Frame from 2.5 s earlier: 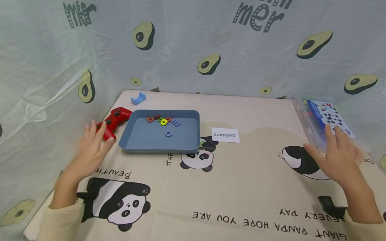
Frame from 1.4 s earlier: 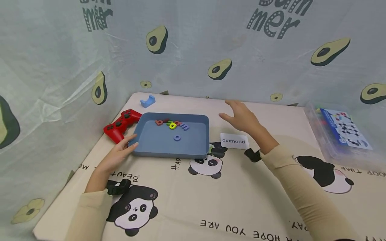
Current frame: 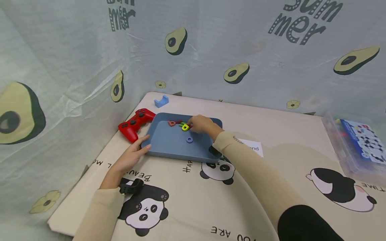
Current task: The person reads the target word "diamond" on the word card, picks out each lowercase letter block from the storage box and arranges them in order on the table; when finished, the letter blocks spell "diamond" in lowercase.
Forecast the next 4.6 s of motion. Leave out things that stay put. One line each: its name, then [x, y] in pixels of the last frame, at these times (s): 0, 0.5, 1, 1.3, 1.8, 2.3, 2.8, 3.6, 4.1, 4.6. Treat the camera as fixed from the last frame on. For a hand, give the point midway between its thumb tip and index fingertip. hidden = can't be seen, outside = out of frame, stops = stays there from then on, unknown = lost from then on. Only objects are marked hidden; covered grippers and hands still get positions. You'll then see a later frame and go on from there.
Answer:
red letter d block: hidden hidden hidden [188, 126] [193, 122] [222, 136] [238, 161] [232, 164] stops
right hand: [186, 127] [185, 129] [186, 129] [186, 128] [192, 123] [222, 139] [239, 163] [232, 165] [233, 164] [222, 140]

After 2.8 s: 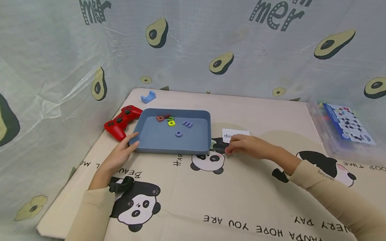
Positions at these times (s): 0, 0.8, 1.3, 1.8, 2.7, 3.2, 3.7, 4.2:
dark red letter i block: [167, 116] [167, 116] [167, 116] [167, 116] [167, 116] [166, 117] [162, 117] [161, 123]
right hand: [228, 153] [221, 156] [222, 155] [209, 132] [167, 113] [165, 116] [161, 118] [159, 124]

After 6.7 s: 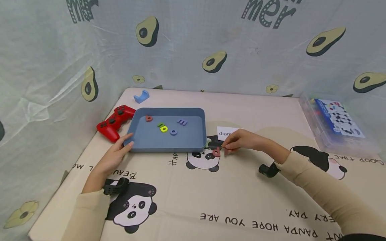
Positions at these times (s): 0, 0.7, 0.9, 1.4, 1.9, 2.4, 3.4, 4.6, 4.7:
right hand: [222, 148] [219, 149] [219, 148] [216, 138] [177, 117] [161, 121] [160, 130] stops

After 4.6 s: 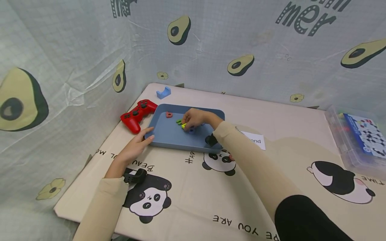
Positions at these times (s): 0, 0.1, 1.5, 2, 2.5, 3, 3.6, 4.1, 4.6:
yellow letter a block: [184, 126] [184, 125] [251, 150] [249, 156] [246, 155] [244, 155] [242, 154] [243, 155] [243, 157]
right hand: [181, 127] [181, 126] [244, 154] [246, 159] [244, 159] [237, 156] [231, 156] [234, 152] [246, 123]

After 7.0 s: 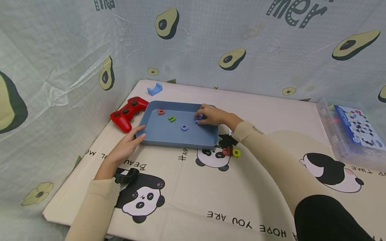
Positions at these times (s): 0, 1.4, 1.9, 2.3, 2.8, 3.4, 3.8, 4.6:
purple letter m block: [198, 118] [243, 132] [251, 149] [249, 152] stops
right hand: [194, 121] [241, 132] [249, 148] [248, 151] [248, 152] [247, 152] [245, 151] [214, 131]

